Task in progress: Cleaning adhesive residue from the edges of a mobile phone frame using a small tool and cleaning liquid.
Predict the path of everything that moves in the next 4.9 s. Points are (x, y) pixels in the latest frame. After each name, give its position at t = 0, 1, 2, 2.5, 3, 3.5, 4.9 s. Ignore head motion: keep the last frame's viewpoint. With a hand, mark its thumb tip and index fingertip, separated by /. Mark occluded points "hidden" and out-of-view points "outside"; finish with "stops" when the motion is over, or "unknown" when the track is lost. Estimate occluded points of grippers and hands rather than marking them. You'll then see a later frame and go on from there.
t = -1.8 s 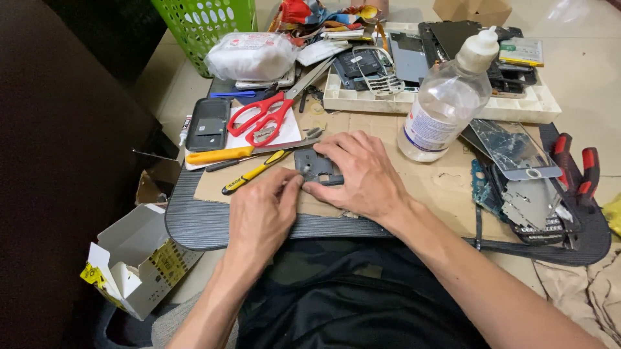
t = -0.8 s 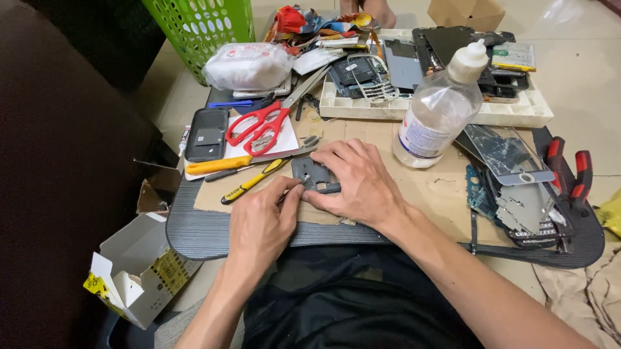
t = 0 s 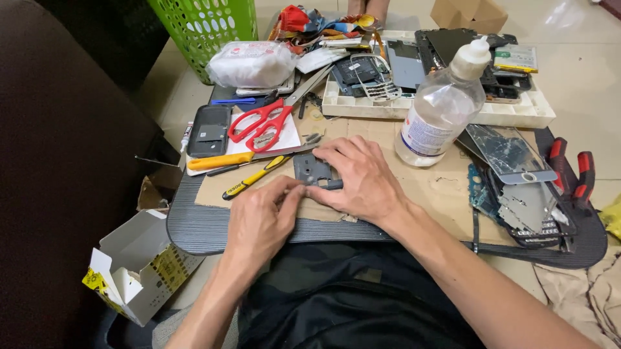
dark grey phone frame: (321, 171) (320, 170) (320, 170) (320, 170) (320, 170) (321, 170) (341, 157)
thin metal tweezers: (294, 190) (293, 188) (289, 185) (293, 189) (292, 190) (294, 189) (305, 160)
left hand: (299, 189)/(303, 190) (299, 188)/(303, 187) (294, 186)/(297, 187) (298, 192)/(302, 191) (299, 192)/(302, 191) (302, 190)/(304, 189) (315, 158)/(319, 159)
right hand: (306, 189)/(314, 154) (308, 190)/(314, 153) (306, 190)/(314, 153) (307, 191)/(315, 153) (306, 190)/(316, 153) (306, 191)/(316, 153) (329, 164)/(340, 141)

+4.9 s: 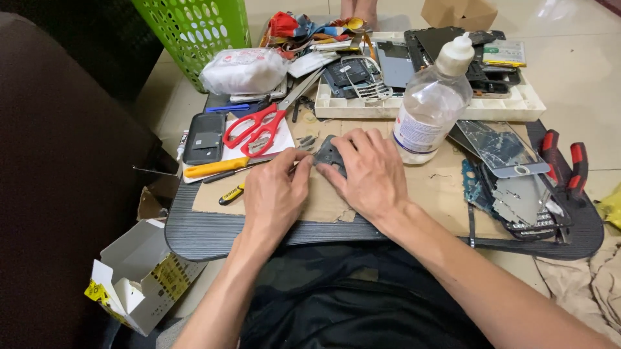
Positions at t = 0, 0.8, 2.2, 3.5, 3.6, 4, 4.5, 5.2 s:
thin metal tweezers: (298, 163) (301, 170) (301, 167) (305, 170) (303, 166) (317, 173) (313, 173) (315, 164)
left hand: (308, 161)/(311, 161) (313, 169)/(313, 168) (309, 169)/(308, 167) (316, 170)/(318, 166) (313, 166)/(314, 163) (325, 173)/(321, 173) (322, 172)/(323, 171) (322, 163)/(322, 164)

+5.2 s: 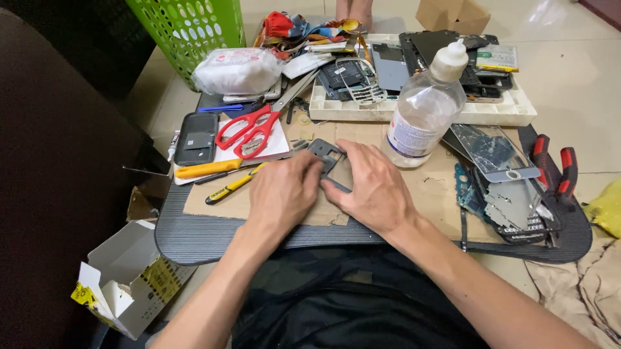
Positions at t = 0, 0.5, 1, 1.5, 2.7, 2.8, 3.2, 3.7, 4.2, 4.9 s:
thin metal tweezers: (310, 168) (316, 169) (308, 167) (305, 175) (295, 165) (303, 164) (307, 162) (304, 162) (311, 159) (307, 155)
left hand: (317, 167)/(317, 168) (324, 169)/(322, 170) (314, 164)/(311, 167) (314, 172)/(315, 171) (304, 162)/(303, 163) (312, 161)/(311, 163) (315, 158)/(314, 161) (310, 157)/(310, 159) (318, 155)/(315, 159) (315, 151)/(312, 153)

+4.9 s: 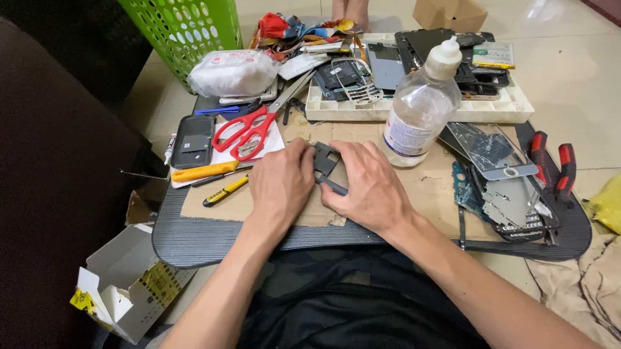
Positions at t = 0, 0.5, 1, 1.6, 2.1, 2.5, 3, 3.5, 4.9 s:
thin metal tweezers: (304, 156) (316, 158) (312, 159) (313, 157) (315, 157) (317, 156) (310, 157) (312, 169) (301, 165)
left hand: (311, 152)/(309, 154) (323, 158)/(321, 158) (318, 156)/(316, 158) (320, 152)/(315, 156) (322, 154)/(316, 157) (325, 152)/(324, 153) (317, 153)/(321, 153) (324, 165)/(329, 166) (309, 159)/(309, 161)
right hand: (324, 186)/(332, 142) (318, 184)/(333, 138) (322, 186)/(336, 128) (319, 187)/(336, 128) (320, 186)/(336, 128) (321, 186)/(337, 125) (323, 186)/(334, 128) (335, 166)/(338, 156) (326, 171)/(336, 145)

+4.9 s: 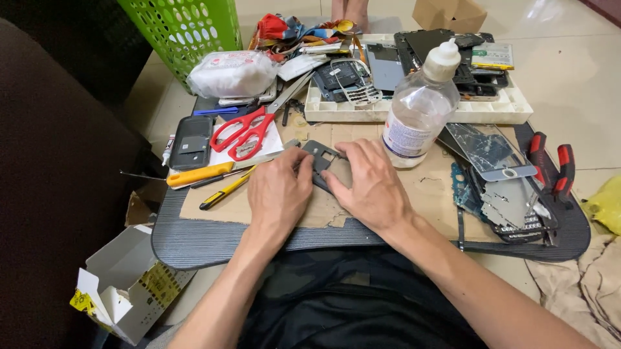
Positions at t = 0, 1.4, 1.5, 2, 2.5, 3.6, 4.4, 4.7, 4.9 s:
thin metal tweezers: (300, 166) (286, 178) (292, 188) (302, 189) (307, 195) (299, 183) stops
left hand: (308, 160)/(308, 162) (297, 175)/(297, 175) (306, 184)/(306, 181) (313, 183)/(309, 184) (320, 191)/(323, 190) (308, 178)/(308, 178) stops
right hand: (325, 173)/(335, 147) (334, 190)/(337, 149) (340, 197)/(341, 156) (338, 191)/(344, 157) (329, 187)/(334, 174) (330, 182)/(345, 153) stops

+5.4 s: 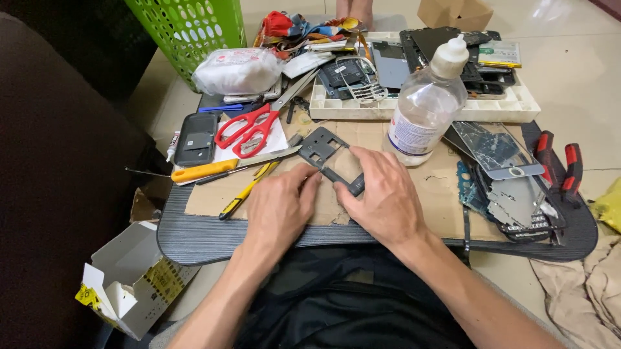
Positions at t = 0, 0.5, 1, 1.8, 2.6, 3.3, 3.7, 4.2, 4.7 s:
left hand: (315, 180)/(318, 176) (314, 180)/(315, 178) (321, 185)/(323, 185) (325, 185)/(330, 182) (326, 185)/(329, 182) (314, 179)/(317, 181) (318, 183)/(322, 183) (322, 186)/(322, 185) (318, 181)/(319, 181)
right hand: (338, 182)/(353, 149) (338, 182)/(352, 149) (338, 182)/(353, 148) (337, 179)/(344, 175) (337, 175)/(340, 177) (347, 178)/(351, 160) stops

